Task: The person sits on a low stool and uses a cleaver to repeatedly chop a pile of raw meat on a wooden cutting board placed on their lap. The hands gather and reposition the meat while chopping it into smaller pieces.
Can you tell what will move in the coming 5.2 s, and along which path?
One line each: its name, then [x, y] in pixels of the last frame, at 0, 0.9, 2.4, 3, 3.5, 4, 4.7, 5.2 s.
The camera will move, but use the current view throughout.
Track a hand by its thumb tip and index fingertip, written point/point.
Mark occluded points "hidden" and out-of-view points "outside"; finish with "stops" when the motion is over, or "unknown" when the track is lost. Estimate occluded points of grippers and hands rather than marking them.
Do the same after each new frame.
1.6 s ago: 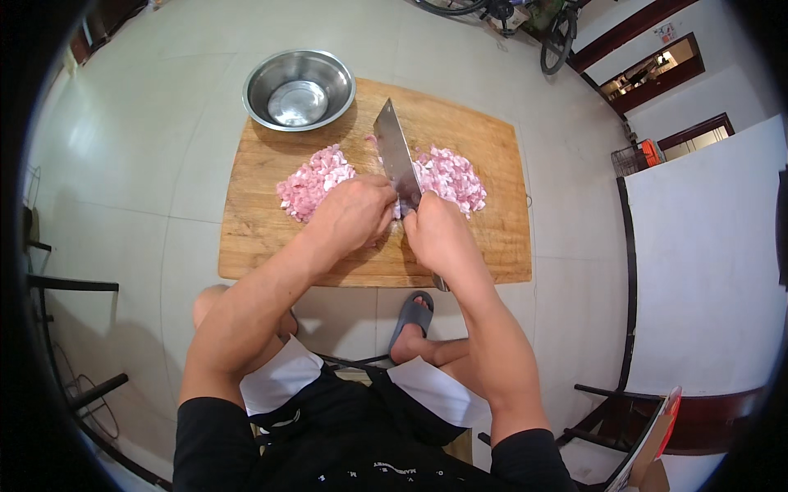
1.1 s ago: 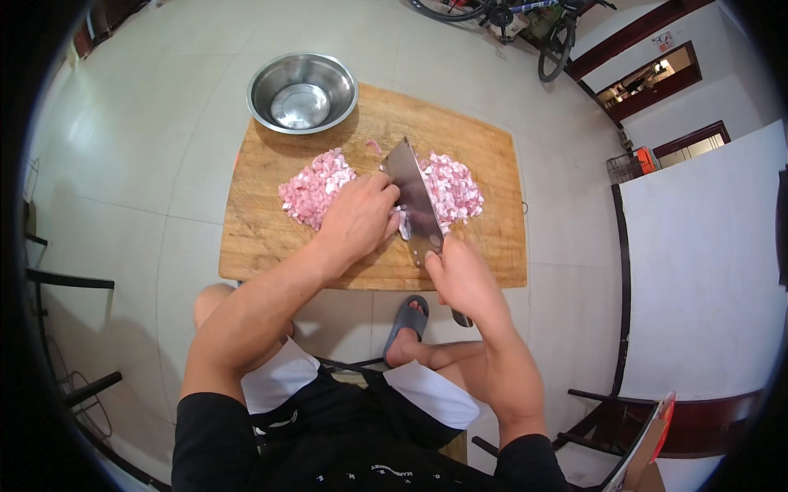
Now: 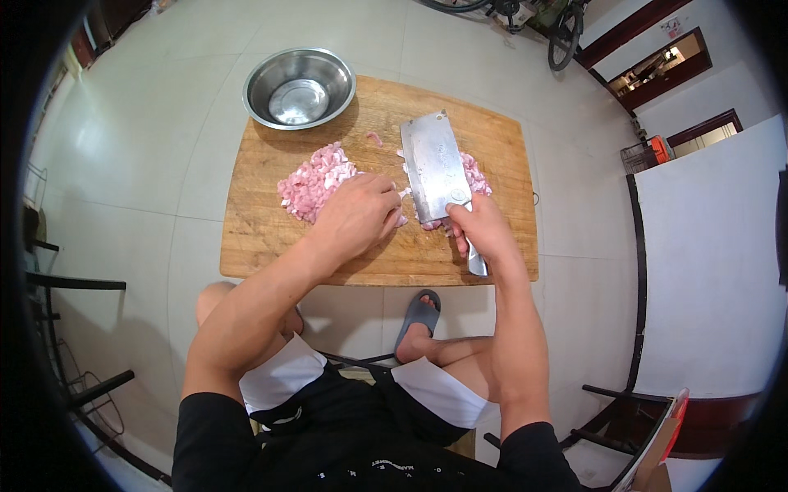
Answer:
steel cleaver: [436, 170] [415, 180] [410, 177] [426, 214] [418, 199] [411, 155] [412, 180] [410, 152]
left hand: [399, 217]/[391, 208] [398, 209]/[395, 205] [397, 221]/[393, 217] [392, 200]/[390, 192] [391, 199]/[390, 195] [394, 209]/[393, 202] stops
right hand: [449, 208]/[450, 220] [437, 230]/[450, 234] [425, 232]/[437, 237] [450, 258]/[460, 262] [437, 248]/[450, 251] [428, 205]/[432, 217] [426, 238]/[440, 248] [426, 202]/[430, 219]

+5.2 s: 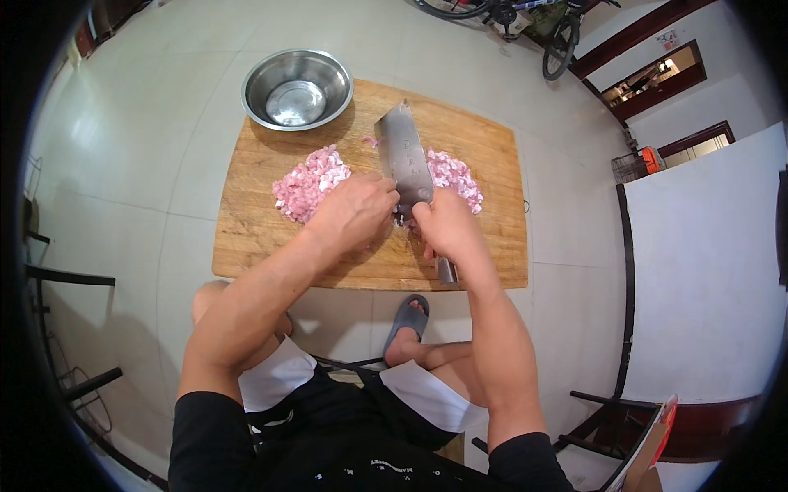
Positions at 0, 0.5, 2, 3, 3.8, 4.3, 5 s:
steel cleaver: [404, 157] [429, 183] [417, 203] [411, 173] [424, 182] [406, 198] [426, 173]
left hand: [385, 215]/[382, 209] [387, 173]/[377, 159] [387, 212]/[386, 202] [391, 203]/[386, 202] [381, 222]/[384, 206] [385, 217]/[383, 210] [388, 210]/[382, 188]
right hand: [418, 208]/[422, 225] [445, 224]/[444, 238] [435, 254]/[448, 264] [422, 228]/[429, 238] [439, 228]/[444, 238] [422, 252]/[434, 261] [440, 212]/[438, 222]

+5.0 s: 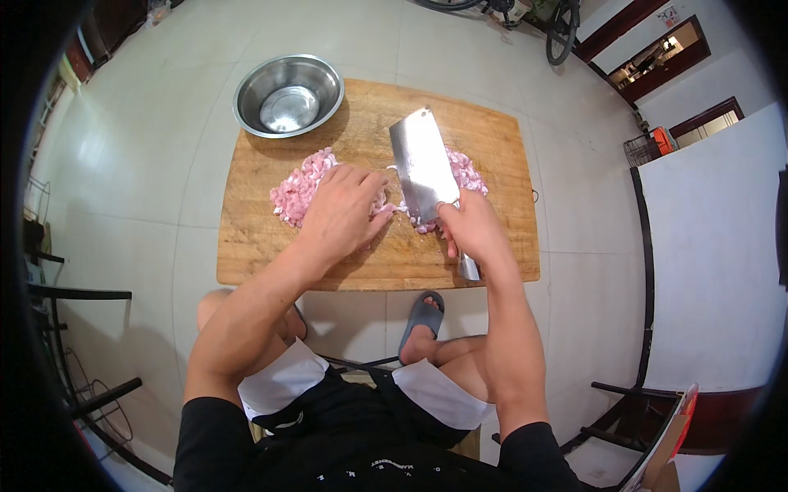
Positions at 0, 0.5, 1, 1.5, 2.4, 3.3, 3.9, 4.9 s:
steel cleaver: [425, 167] [414, 208] [418, 210] [406, 204] [406, 198] [422, 170] [408, 204] [417, 180]
bunch of raw meat strips: [374, 210] [373, 214] [374, 214] [375, 214] [376, 215] [373, 225] stops
left hand: [388, 208]/[380, 186] [381, 210]/[377, 194] [383, 212]/[379, 198] [383, 212]/[380, 199] [386, 209]/[382, 200] [372, 220]/[376, 212] stops
right hand: [442, 207]/[441, 216] [439, 260]/[452, 264] [441, 267]/[455, 271] [424, 263]/[436, 269] [425, 251]/[442, 257] [442, 208]/[442, 221] [432, 257]/[446, 264] [442, 228]/[449, 236]

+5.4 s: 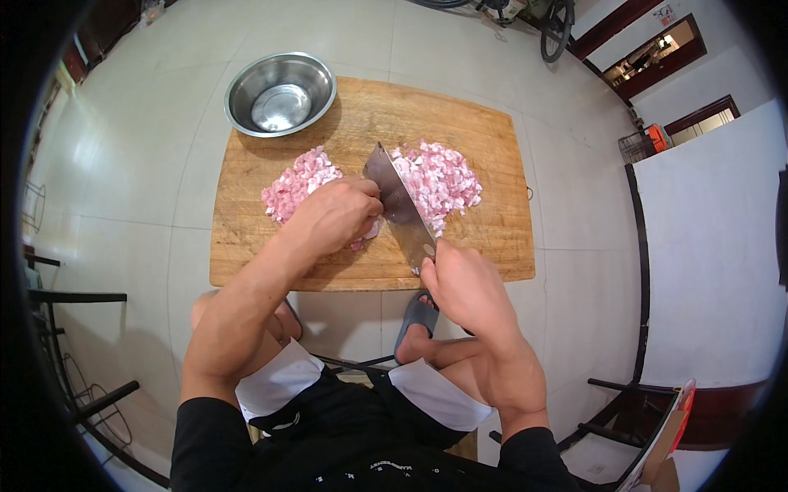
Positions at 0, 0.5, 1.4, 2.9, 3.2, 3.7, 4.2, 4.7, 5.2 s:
steel cleaver: [400, 205] [380, 152] [405, 198] [403, 201] [393, 173] [418, 152] [415, 201] [406, 210] [385, 164]
left hand: [368, 223]/[371, 215] [365, 225]/[365, 221] [363, 247]/[380, 215] [375, 222]/[378, 208] [371, 224]/[377, 213] [378, 227]/[379, 208] [382, 227]/[384, 211] [378, 227]/[375, 218] [377, 220]/[374, 216]
right hand: [429, 260]/[442, 269] [407, 203]/[417, 214] [434, 249]/[448, 252] [429, 250]/[443, 255] [416, 226]/[428, 234] [431, 197]/[434, 206] [437, 253]/[450, 260] [430, 266]/[441, 275] [401, 223]/[414, 229]

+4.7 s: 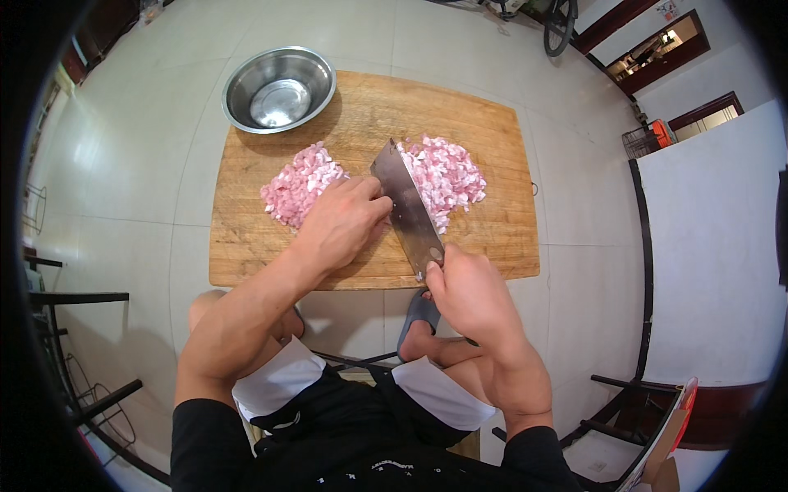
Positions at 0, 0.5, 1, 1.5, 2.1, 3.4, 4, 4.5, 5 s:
steel cleaver: [408, 207] [385, 160] [407, 198] [402, 162] [413, 201] [398, 193] [396, 145] [420, 185] [425, 166]
left hand: [379, 224]/[376, 215] [378, 217]/[375, 213] [380, 210]/[379, 204] [382, 211]/[380, 202] [381, 210]/[376, 206] [374, 204]/[371, 197] [377, 214]/[376, 206] stops
right hand: [432, 264]/[444, 273] [403, 220]/[416, 226] [429, 249]/[443, 257] [422, 209]/[425, 222] [437, 255]/[446, 265] [419, 244]/[430, 259] [414, 189]/[415, 204] [442, 231]/[442, 241] [447, 210]/[449, 218]

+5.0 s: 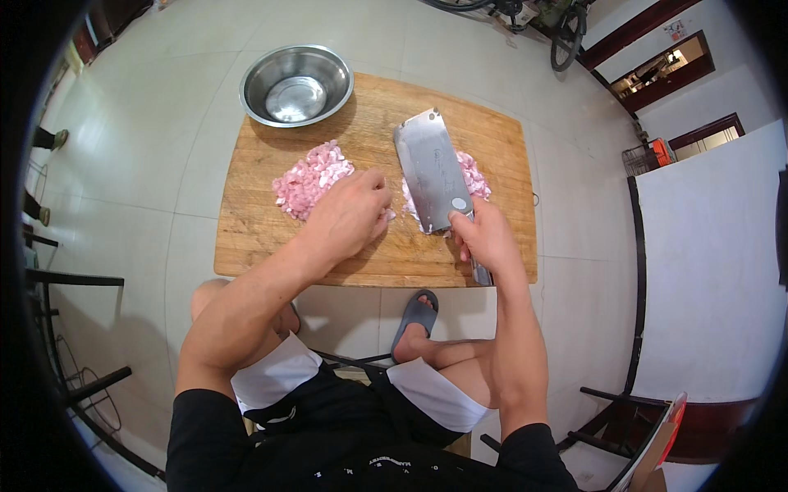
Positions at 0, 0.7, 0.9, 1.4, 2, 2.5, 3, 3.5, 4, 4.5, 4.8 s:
steel cleaver: [433, 171] [410, 205] [410, 199] [408, 155] [434, 185] [419, 208] [421, 211] [409, 203] [405, 183] [417, 211] [399, 177]
left hand: [387, 215]/[380, 208] [384, 216]/[381, 212] [386, 218]/[382, 213] [389, 225]/[385, 215] [382, 208]/[383, 178] [382, 216]/[379, 204] [386, 217]/[383, 206] [388, 218]/[383, 210] [386, 218]/[383, 212] [385, 210]/[383, 197] [384, 211]/[382, 200]
right hand: [452, 214]/[453, 222] [432, 256]/[443, 260] [426, 253]/[435, 260] [422, 200]/[424, 214] [456, 235]/[464, 245] [444, 260]/[458, 264] [445, 264]/[459, 268] [431, 261]/[442, 270] [429, 244]/[441, 249] [440, 264]/[455, 270] [420, 234]/[436, 240]

